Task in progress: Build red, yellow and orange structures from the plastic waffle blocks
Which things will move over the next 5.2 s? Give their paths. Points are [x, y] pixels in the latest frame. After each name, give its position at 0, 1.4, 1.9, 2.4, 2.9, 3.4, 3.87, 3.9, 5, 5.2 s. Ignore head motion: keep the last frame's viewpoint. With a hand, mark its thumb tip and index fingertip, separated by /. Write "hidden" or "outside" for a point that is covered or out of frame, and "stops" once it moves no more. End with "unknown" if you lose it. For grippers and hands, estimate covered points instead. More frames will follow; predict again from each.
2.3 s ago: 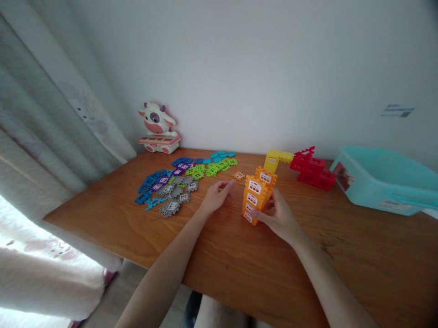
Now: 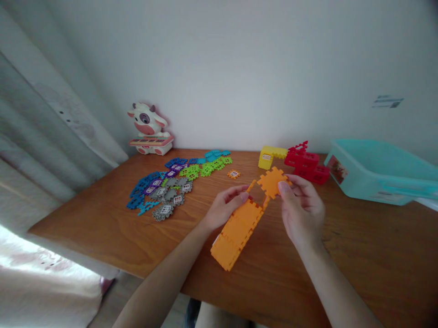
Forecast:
orange waffle block tower: [237, 230] [241, 237] [243, 239] [243, 240] [241, 241] [241, 230] [244, 228] [244, 228] [250, 231] [250, 231]
plain orange waffle tile: [273, 182] [256, 200] [254, 198] [254, 198] [252, 201] [245, 192] [247, 190] [247, 190] [252, 193] [252, 193]
left hand: [250, 195]/[251, 189] [247, 196]/[254, 200] [248, 195]/[255, 200] [248, 197]/[253, 197] [251, 195]/[253, 199] [241, 187]/[240, 181] [248, 193]/[247, 184] [248, 193]/[247, 184] [245, 191]/[244, 184] [244, 191]/[243, 184]
right hand: [280, 184]/[282, 177] [257, 191]/[254, 191] [256, 191]/[254, 190] [257, 190]/[256, 190] [253, 193]/[252, 192] [248, 197]/[246, 187] [249, 196]/[248, 184] [249, 196]/[249, 184] [255, 190]/[254, 187] [251, 193]/[253, 187]

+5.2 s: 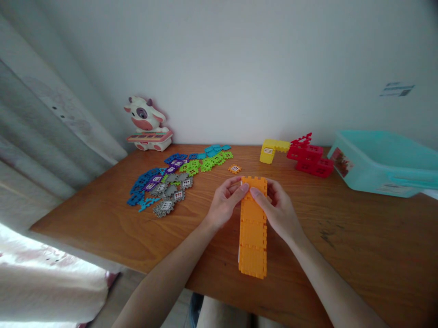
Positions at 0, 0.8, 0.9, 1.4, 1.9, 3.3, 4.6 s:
orange waffle block tower: [253, 227] [251, 234] [251, 234] [254, 235] [257, 222] [236, 230] [242, 220]
right hand: [253, 188]/[255, 181] [246, 193]/[244, 187] [246, 193]/[244, 188] [245, 195]/[247, 188] [259, 184]/[261, 178] [254, 190]/[254, 193] [263, 183]/[255, 177]

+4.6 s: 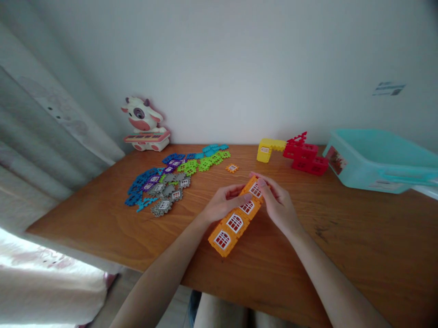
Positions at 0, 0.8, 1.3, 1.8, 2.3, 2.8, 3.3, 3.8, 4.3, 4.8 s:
orange waffle block tower: [238, 217] [243, 188] [244, 187] [207, 178] [214, 182] [212, 174] [225, 177] [230, 178] [226, 175] [227, 188]
orange waffle tile with white window: [232, 168] [232, 168] [232, 168] [232, 168] [232, 168] [234, 172] [249, 190] [260, 199] [260, 203] [268, 198]
left hand: [254, 195]/[256, 189] [247, 202]/[238, 170] [245, 192]/[239, 171] [193, 162]/[212, 166] [205, 164]/[216, 169] [205, 163]/[210, 164] [226, 182]/[223, 171] [232, 188]/[231, 180] [237, 192]/[229, 177] [229, 184]/[231, 183]
right hand: [258, 180]/[251, 174] [253, 196]/[248, 193] [254, 191]/[252, 185] [255, 186]/[255, 185] [236, 186]/[236, 175] [231, 180]/[234, 173] [244, 190]/[249, 183] [254, 198]/[255, 191] [252, 208]/[253, 196] [262, 188]/[265, 189]

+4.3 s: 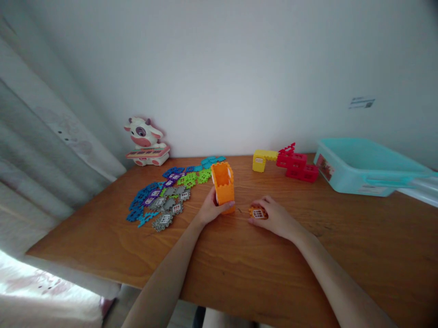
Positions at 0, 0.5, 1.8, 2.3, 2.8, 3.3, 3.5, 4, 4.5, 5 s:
orange waffle block tower: [223, 187] [225, 199] [236, 239] [236, 240] [236, 240] [239, 231] [240, 230] [242, 231] [247, 242] [241, 234]
orange waffle tile with white window: [257, 212] [264, 207] [254, 204] [257, 206] [255, 206] [249, 197] [248, 194] [250, 197] [260, 206] [250, 200]
left hand: [234, 202]/[227, 188] [226, 196]/[228, 194] [249, 205]/[255, 211] [250, 204]/[256, 213] [250, 204]/[255, 215] [246, 199]/[249, 206] [245, 199]/[248, 202] [246, 201]/[247, 195] [259, 210]/[258, 201] [246, 202]/[249, 201]
right hand: [250, 218]/[250, 206] [257, 198]/[261, 198] [255, 196]/[257, 196] [256, 196]/[255, 195] [255, 196]/[255, 197] [248, 198]/[252, 190] [248, 199]/[248, 190] [257, 194]/[252, 186] [256, 193]/[254, 198] [265, 190]/[252, 191]

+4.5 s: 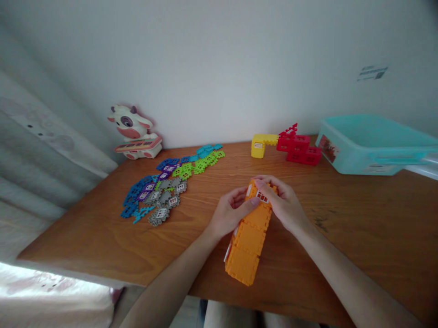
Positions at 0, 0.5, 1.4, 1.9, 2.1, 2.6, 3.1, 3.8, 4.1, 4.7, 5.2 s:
orange waffle block tower: [249, 233] [241, 226] [230, 250] [233, 245] [231, 202] [235, 184] [217, 168] [236, 190] [234, 187] [236, 185] [251, 182]
orange waffle tile with white window: [262, 195] [250, 189] [238, 206] [232, 197] hidden hidden hidden hidden hidden hidden hidden
left hand: [260, 199]/[259, 189] [246, 191]/[249, 189] [248, 196]/[254, 194] [242, 196]/[242, 181] [213, 173]/[211, 169] [225, 175]/[226, 174] [226, 180]/[215, 169] [237, 199]/[230, 175] [237, 197]/[226, 174] [234, 195]/[228, 176] [240, 199]/[232, 178]
right hand: [257, 181]/[254, 186] [267, 177]/[252, 178] [249, 198]/[242, 202] [249, 193]/[244, 187] [244, 198]/[241, 183] [242, 199]/[249, 180] [242, 202]/[247, 180] [242, 206]/[242, 179] [242, 205]/[244, 179] [247, 194]/[259, 180] [278, 168]/[281, 173]

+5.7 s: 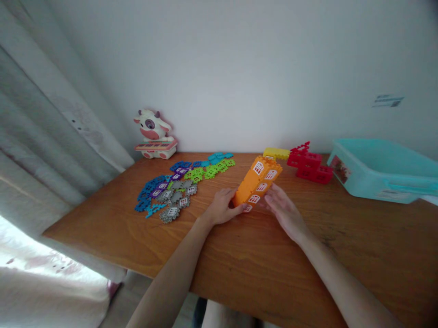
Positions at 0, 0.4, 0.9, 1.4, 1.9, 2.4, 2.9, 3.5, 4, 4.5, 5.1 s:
orange waffle block tower: [257, 183] [248, 183] [244, 186] [244, 184] [244, 185] [245, 183] [243, 162] [255, 150] [261, 151] stops
left hand: [247, 206]/[242, 199] [243, 205]/[246, 203] [244, 213]/[241, 190] [232, 202]/[240, 188] [233, 194]/[237, 188] [245, 207]/[240, 191] [244, 182]/[238, 174] [253, 169]/[250, 165] [258, 170]/[253, 170] [257, 170]/[252, 172] [260, 214]/[260, 207]
right hand: [266, 195]/[263, 183] [253, 207]/[257, 196] [253, 207]/[253, 213] [253, 209]/[254, 195] [252, 211]/[253, 207] [252, 211]/[253, 208] [252, 214]/[250, 211] [251, 209]/[248, 203] [251, 207]/[248, 201] [252, 206]/[248, 202] [269, 199]/[267, 196]

